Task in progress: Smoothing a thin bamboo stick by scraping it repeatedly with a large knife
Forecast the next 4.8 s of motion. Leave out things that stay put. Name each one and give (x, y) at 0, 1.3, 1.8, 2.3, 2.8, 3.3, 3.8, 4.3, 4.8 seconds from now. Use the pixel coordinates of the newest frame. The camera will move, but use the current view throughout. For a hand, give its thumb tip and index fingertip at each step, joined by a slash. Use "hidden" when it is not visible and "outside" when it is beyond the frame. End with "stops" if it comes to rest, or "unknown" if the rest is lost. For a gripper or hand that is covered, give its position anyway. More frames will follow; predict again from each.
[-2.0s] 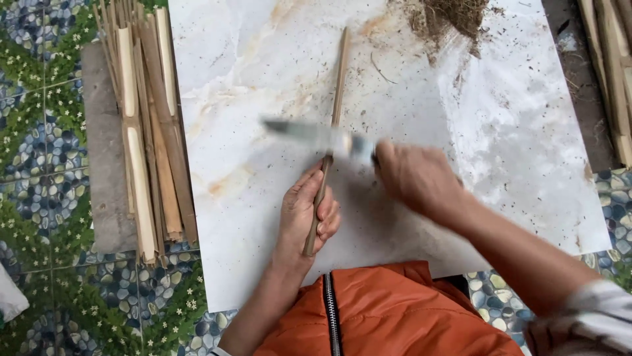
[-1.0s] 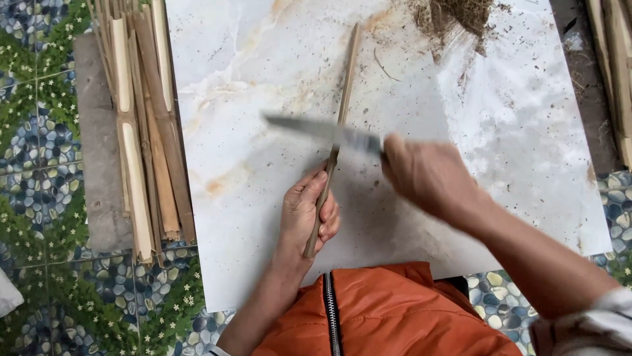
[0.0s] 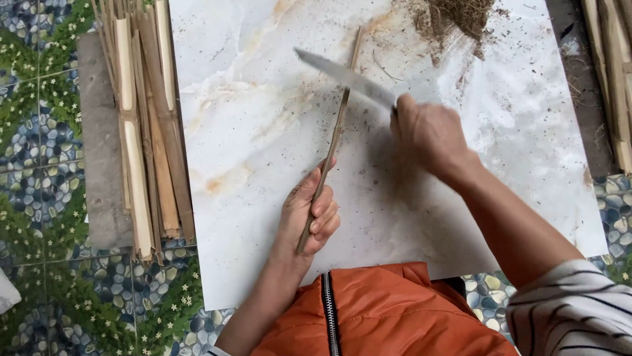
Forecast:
large steel knife: (365, 87) (360, 93) (359, 110) (353, 137) (344, 176) (358, 125) (367, 105) (369, 87) (328, 170)
left hand: (317, 170)/(336, 163) (313, 170)/(329, 156) (315, 170)/(329, 157) (316, 171)/(331, 154) (312, 179)/(329, 170) (308, 159)/(320, 178) (311, 167)/(329, 154) (312, 165)/(329, 158) (313, 169)/(334, 152)
right hand: (397, 122)/(406, 123) (391, 125)/(404, 132) (392, 143)/(404, 142) (393, 158)/(401, 158) (385, 198)/(403, 202) (394, 156)/(408, 154) (398, 136)/(411, 140) (405, 113)/(412, 122) (372, 183)/(384, 184)

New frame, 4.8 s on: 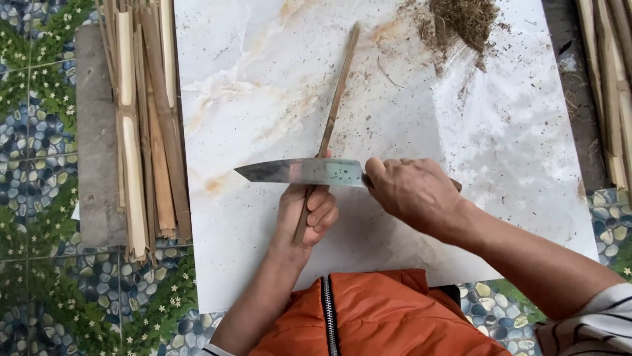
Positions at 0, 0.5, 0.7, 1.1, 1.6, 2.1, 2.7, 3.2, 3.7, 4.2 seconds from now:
thin bamboo stick: (328, 134) (332, 137) (333, 133) (332, 135) (333, 135) (327, 131) (330, 131) (337, 124) stops
large steel knife: (328, 172) (355, 127) (334, 200) (345, 125) (348, 102) (323, 190) (327, 186) (335, 199) (338, 190) (335, 187)
right hand: (371, 186)/(383, 188) (387, 159)/(403, 157) (374, 217)/(388, 220) (384, 158)/(394, 158) (387, 123)/(392, 140) (363, 202)/(377, 201) (368, 197)/(380, 194) (376, 218)/(390, 220) (381, 212)/(393, 214) (378, 210)/(392, 211)

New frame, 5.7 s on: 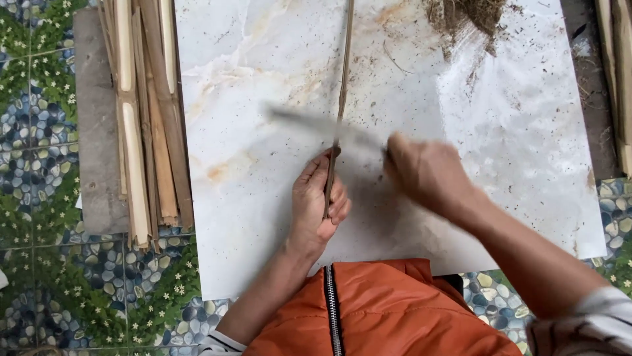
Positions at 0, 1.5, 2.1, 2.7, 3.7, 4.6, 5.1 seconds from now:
thin bamboo stick: (342, 103) (334, 136) (344, 102) (279, 113) (340, 170) (331, 149) (326, 150)
large steel knife: (351, 134) (376, 45) (360, 74) (371, 93) (343, 100) (366, 98) (368, 80)
left hand: (324, 159)/(338, 159) (309, 186)/(328, 180) (365, 170)/(375, 172) (267, 103)/(269, 97) (332, 194)/(334, 165) (326, 153)/(341, 160) (324, 150)/(337, 134)
right hand: (388, 160)/(399, 162) (406, 60)/(416, 81) (346, 156)/(356, 147) (415, 163)/(410, 149) (335, 157)/(341, 165) (397, 129)/(410, 135) (397, 116)/(408, 123)

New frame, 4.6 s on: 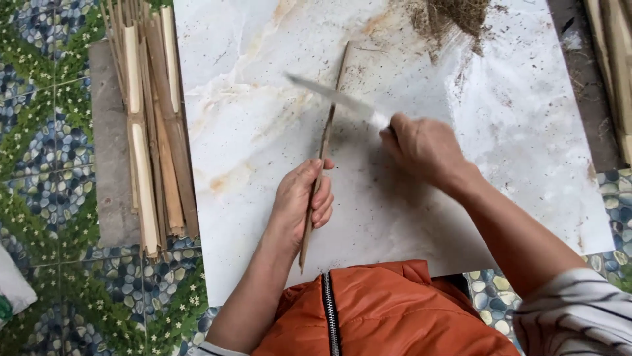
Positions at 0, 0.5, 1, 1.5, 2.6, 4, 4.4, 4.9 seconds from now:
thin bamboo stick: (322, 156) (317, 157) (312, 156) (317, 152) (308, 150) (302, 151) stops
large steel knife: (355, 106) (357, 89) (368, 80) (370, 77) (350, 103) (340, 104) (353, 56) (364, 46)
left hand: (318, 160)/(333, 166) (314, 158)/(328, 141) (312, 155)/(323, 138) (319, 154)/(330, 138) (308, 142)/(323, 124) (300, 142)/(315, 126) stops
right hand: (387, 133)/(400, 139) (387, 121)/(398, 127) (399, 111)/(411, 120) (400, 111)/(415, 116) (387, 133)/(403, 136) (376, 126)/(393, 131) (390, 88)/(405, 96) (401, 81)/(413, 88)

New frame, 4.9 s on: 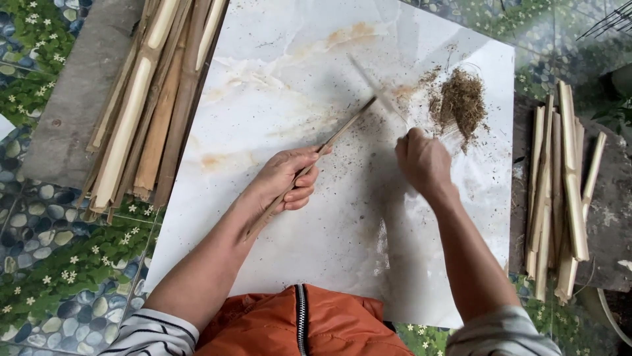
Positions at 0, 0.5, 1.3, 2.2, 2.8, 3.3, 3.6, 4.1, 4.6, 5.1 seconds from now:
large steel knife: (386, 102) (390, 101) (348, 144) (382, 106) (368, 116) (384, 106) (367, 123) (360, 127) (360, 128) (357, 138)
left hand: (315, 156)/(330, 148) (319, 159)/(333, 147) (324, 165)/(333, 150) (324, 167)/(333, 149) (322, 162)/(332, 147) (319, 155)/(332, 147) stops
right hand: (403, 143)/(409, 153) (404, 141)/(410, 149) (378, 175)/(385, 186) (403, 141)/(412, 146) (393, 153)/(403, 158) (400, 144)/(410, 151) (391, 165)/(400, 166) (383, 170)/(393, 172) (382, 167)/(393, 174) (383, 168)/(393, 179)

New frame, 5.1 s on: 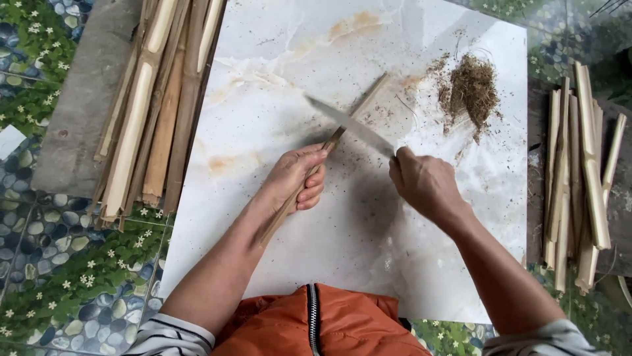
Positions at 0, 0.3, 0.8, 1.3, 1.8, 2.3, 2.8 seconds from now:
large steel knife: (364, 133) (397, 98) (394, 89) stops
left hand: (325, 153)/(338, 147) (324, 154)/(336, 147) (326, 156)/(336, 144) (328, 158)/(335, 143) (332, 160)/(339, 142) (333, 161)/(338, 145) (338, 165)/(340, 150)
right hand: (392, 163)/(403, 174) (415, 133)/(427, 139) (415, 124)/(422, 134) (418, 127)/(425, 134) (417, 131)/(428, 136) (417, 132)/(427, 137) (417, 126)/(424, 132)

